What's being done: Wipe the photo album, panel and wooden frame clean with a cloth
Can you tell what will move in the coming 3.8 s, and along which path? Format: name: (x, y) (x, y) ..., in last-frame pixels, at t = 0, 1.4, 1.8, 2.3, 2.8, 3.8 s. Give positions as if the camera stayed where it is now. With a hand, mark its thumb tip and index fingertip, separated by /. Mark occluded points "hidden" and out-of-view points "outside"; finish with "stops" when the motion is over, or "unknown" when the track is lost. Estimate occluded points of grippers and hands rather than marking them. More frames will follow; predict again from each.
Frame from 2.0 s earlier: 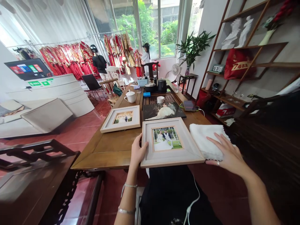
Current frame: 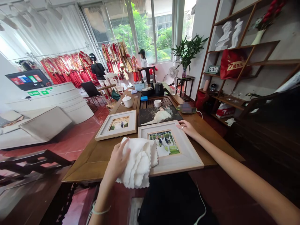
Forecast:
white cloth: (137, 161) (151, 146) (165, 146) (158, 139) (168, 148) (151, 162)
left hand: (130, 150)/(128, 139) (146, 137)/(146, 128) (165, 137)/(167, 128) (154, 130)/(158, 122) (166, 138)/(166, 131) (143, 149)/(146, 140)
right hand: (176, 125)/(176, 124) (181, 137)/(176, 128) (182, 139)/(175, 132) stops

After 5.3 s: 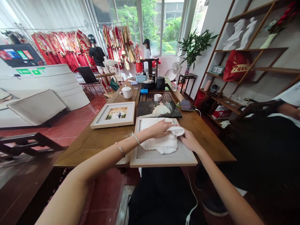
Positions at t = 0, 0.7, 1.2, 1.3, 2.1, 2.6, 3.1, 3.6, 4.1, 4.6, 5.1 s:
white cloth: (162, 139) (159, 141) (157, 141) (156, 140) (161, 128) (167, 121) (184, 157) (142, 155) (146, 124) (164, 121) (138, 132)
left hand: (170, 132)/(176, 130) (167, 137)/(165, 134) (170, 141)/(170, 134) (165, 140)/(169, 138) (159, 137)/(166, 129) (169, 131)/(175, 125) (169, 170)/(191, 167) (137, 173)/(155, 158) (150, 136)/(155, 125) (168, 133)/(177, 125) (144, 144)/(154, 137)

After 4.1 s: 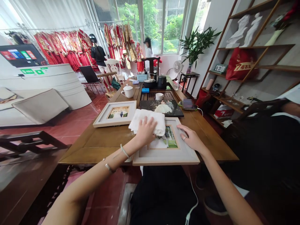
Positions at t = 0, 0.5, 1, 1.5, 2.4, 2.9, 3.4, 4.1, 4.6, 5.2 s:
white cloth: (148, 122) (166, 119) (140, 131) (141, 120) (141, 132) (156, 139) (140, 146) (168, 119) (174, 144) (170, 121)
left hand: (152, 134)/(157, 123) (170, 132)/(179, 124) (146, 143)/(156, 136) (143, 130)/(151, 123) (144, 143)/(152, 130) (155, 153)/(168, 141) (136, 165)/(152, 147) (169, 131)/(178, 125) (167, 158)/(182, 152) (174, 127)/(182, 123)
right hand: (182, 135)/(176, 127) (182, 135)/(176, 128) (182, 134)/(176, 128) (182, 134)/(176, 128) (182, 135)/(175, 128) (182, 134)/(175, 127) (182, 133)/(175, 127) (182, 134)/(177, 128) (180, 133)/(178, 124) (182, 133)/(179, 132)

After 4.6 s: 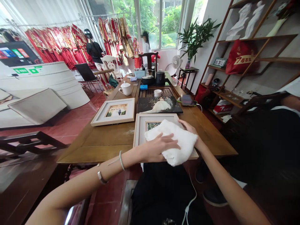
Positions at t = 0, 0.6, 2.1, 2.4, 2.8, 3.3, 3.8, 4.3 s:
white cloth: (172, 141) (169, 117) (167, 148) (144, 151) (139, 121) (151, 142) (128, 146) (148, 118)
left hand: (166, 155)/(181, 149) (172, 124)/(180, 120) (176, 168)/(187, 155) (148, 169)/(163, 157) (141, 130)/(151, 120) (150, 157)/(166, 151) (127, 166)/(143, 146) (155, 123)/(160, 119)
right hand: (179, 129)/(177, 121) (181, 129)/(178, 129) (179, 132)/(173, 125) stops

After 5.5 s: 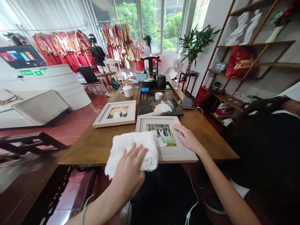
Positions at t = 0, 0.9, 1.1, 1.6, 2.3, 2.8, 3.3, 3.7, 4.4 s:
white cloth: (132, 152) (165, 148) (173, 158) (137, 157) (139, 123) (150, 141) (155, 123) (159, 149) (163, 123)
left hand: (134, 174)/(147, 153) (164, 166)/(178, 161) (170, 179)/(188, 170) (144, 179)/(156, 165) (146, 131)/(150, 130) (151, 154)/(163, 148) (156, 132)/(166, 129) (156, 163)/(174, 164) (168, 130)/(176, 128)

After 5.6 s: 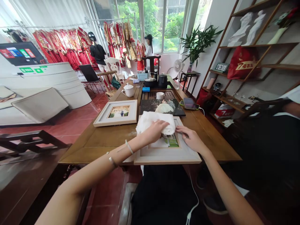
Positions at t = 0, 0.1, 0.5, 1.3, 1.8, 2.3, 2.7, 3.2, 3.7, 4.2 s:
white cloth: (156, 123) (163, 121) (166, 128) (171, 144) (145, 153) (146, 127) (163, 120) (156, 138) (147, 120) (166, 123)
left hand: (157, 132)/(169, 127) (163, 130)/(176, 126) (166, 135)/(176, 135) (169, 155)/(180, 150) (144, 171)/(156, 160) (148, 142)/(155, 131) (164, 130)/(173, 122) (155, 152)/(165, 148) (149, 130)/(157, 126) (164, 134)/(175, 129)
right hand: (184, 137)/(174, 133) (184, 136)/(175, 133) (185, 135)/(180, 136) (181, 136)/(176, 131) stops

